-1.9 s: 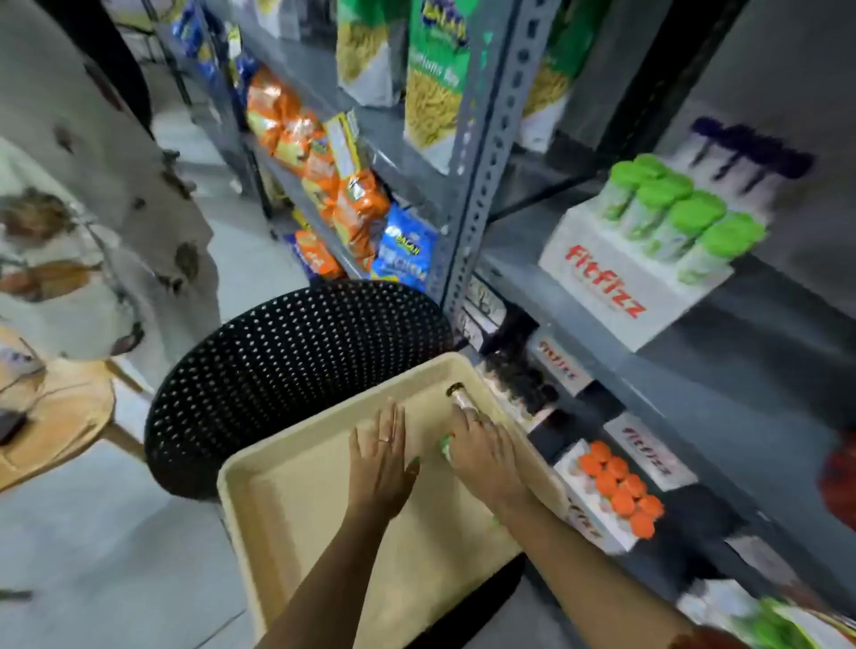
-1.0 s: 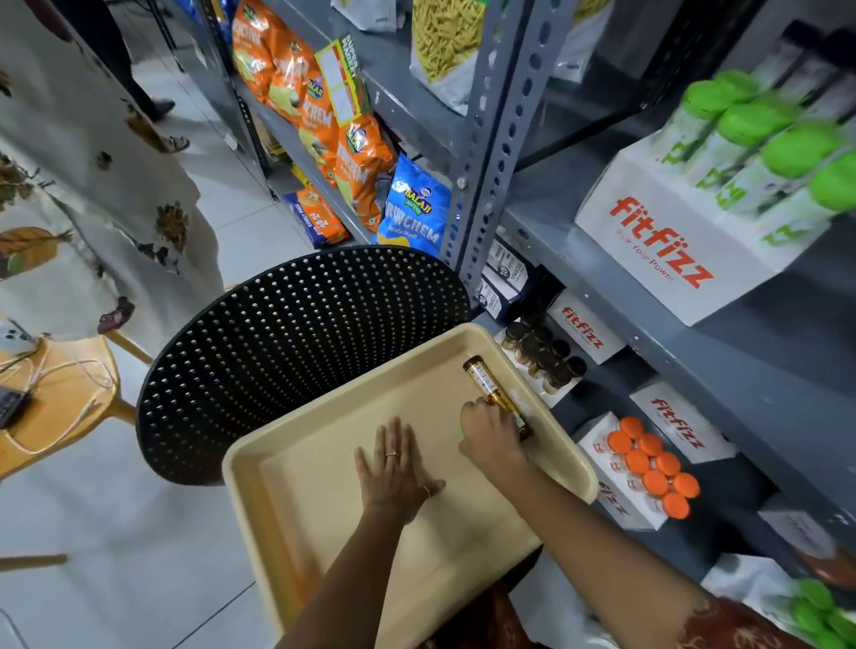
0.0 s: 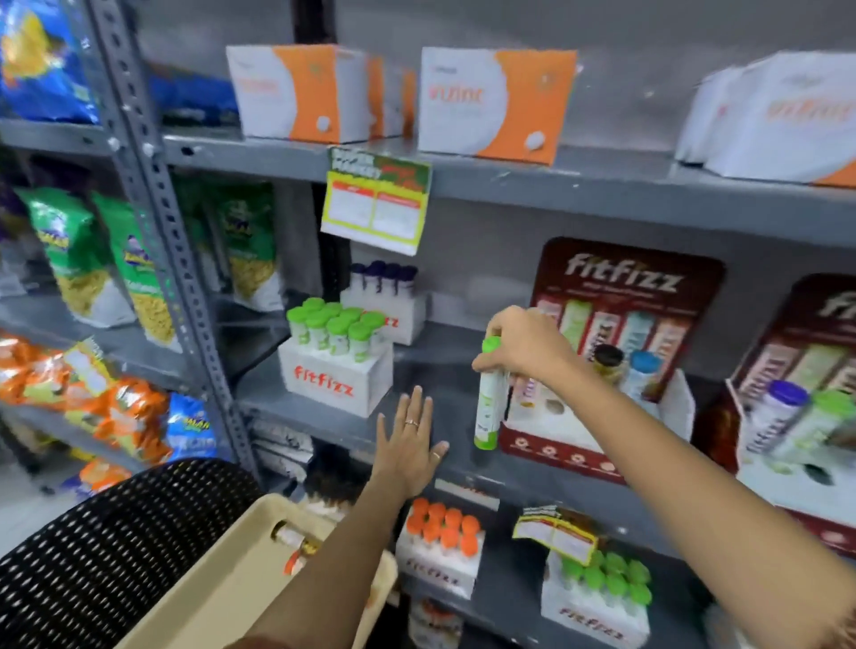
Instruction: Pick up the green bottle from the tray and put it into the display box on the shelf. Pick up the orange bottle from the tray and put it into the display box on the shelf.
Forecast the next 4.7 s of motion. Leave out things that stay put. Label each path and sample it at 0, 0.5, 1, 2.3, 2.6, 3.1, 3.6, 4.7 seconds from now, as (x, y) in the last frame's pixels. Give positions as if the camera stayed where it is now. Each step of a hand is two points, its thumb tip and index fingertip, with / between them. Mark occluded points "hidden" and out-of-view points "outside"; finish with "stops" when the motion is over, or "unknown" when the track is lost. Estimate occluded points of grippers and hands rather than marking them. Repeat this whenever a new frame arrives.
green-capped tube bottle: (490, 396) (558, 370) (566, 370) stops
orange-capped tube bottle: (296, 562) (296, 562) (296, 562) (296, 562) (296, 562) (296, 562) (302, 570) (332, 452)
left hand: (444, 435)/(426, 393) (486, 444)/(467, 414) (489, 445)/(469, 412) (489, 446)/(469, 413) (436, 429)/(422, 408) (279, 560)/(264, 554) outside/(233, 612) (319, 525)/(287, 487)
right hand: (478, 367)/(492, 359) (568, 354)/(555, 337) (566, 341)/(566, 315) (561, 355)/(559, 331) (512, 338)/(492, 327) (322, 476)/(311, 473) (291, 552)/(288, 554) (332, 440)/(339, 430)

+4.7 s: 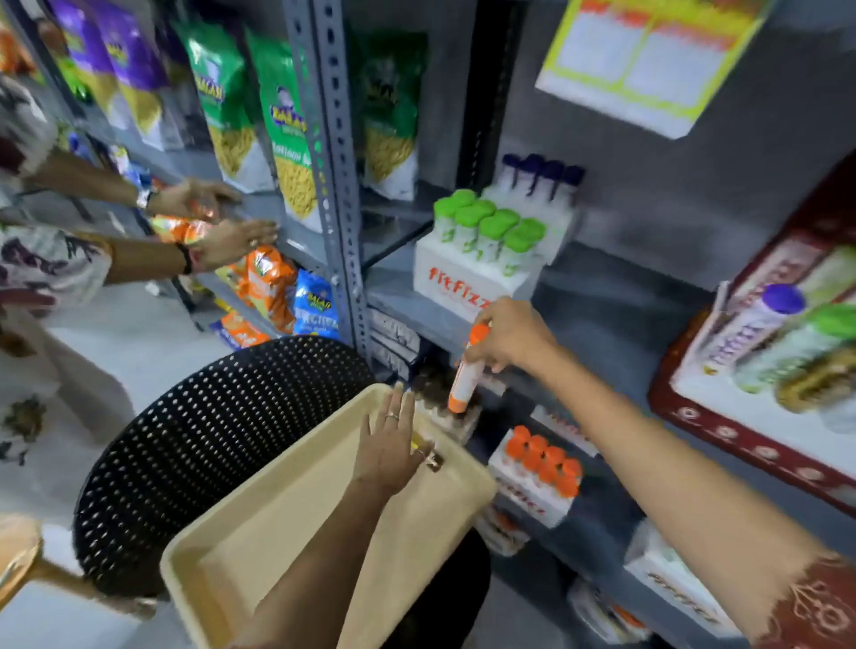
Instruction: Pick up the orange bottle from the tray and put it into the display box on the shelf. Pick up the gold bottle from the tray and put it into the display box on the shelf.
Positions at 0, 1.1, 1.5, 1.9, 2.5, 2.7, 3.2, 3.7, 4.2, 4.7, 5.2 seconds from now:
orange-capped tube bottle: (467, 371) outside outside outside outside outside outside stops
gold tube bottle: (423, 448) (423, 448) (423, 448) (423, 448) (423, 448) (423, 448) (423, 448) (423, 448) (423, 448) (395, 419) hidden
left hand: (437, 434)/(406, 388) (670, 428)/(634, 374) (670, 427)/(636, 374) (670, 429)/(635, 375) (672, 430)/(637, 375) (672, 431)/(637, 376) (646, 412)/(619, 367) (437, 443)/(417, 426) (383, 503)/(359, 464) (390, 507)/(360, 473) (391, 505)/(361, 467)
right hand: (467, 358)/(477, 348) outside outside outside outside outside outside (499, 378)/(487, 380) (405, 422)/(395, 426) (387, 425)/(384, 426) (410, 409)/(405, 408)

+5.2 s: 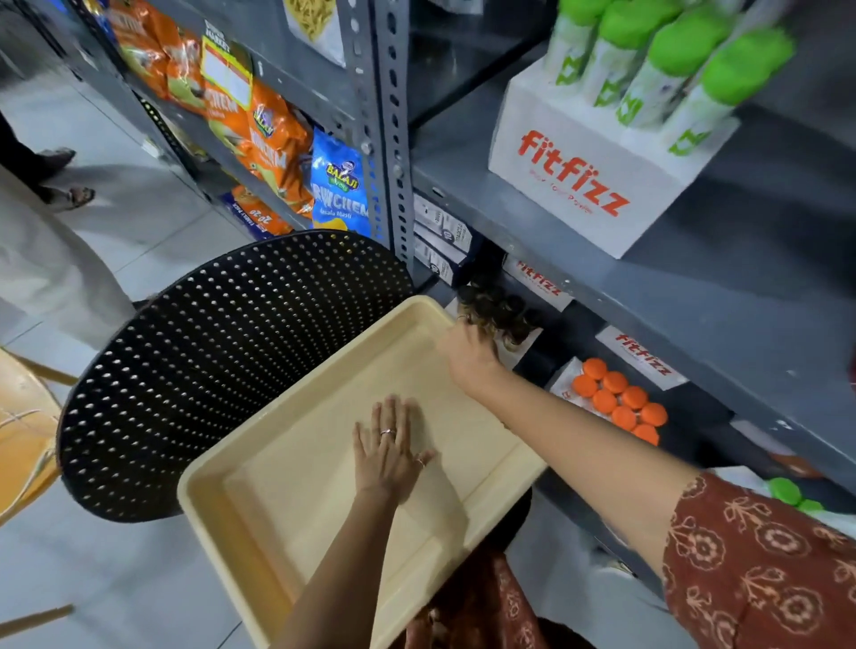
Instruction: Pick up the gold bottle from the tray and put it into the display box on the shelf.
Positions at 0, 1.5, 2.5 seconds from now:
left hand: (433, 442)/(399, 395) outside outside

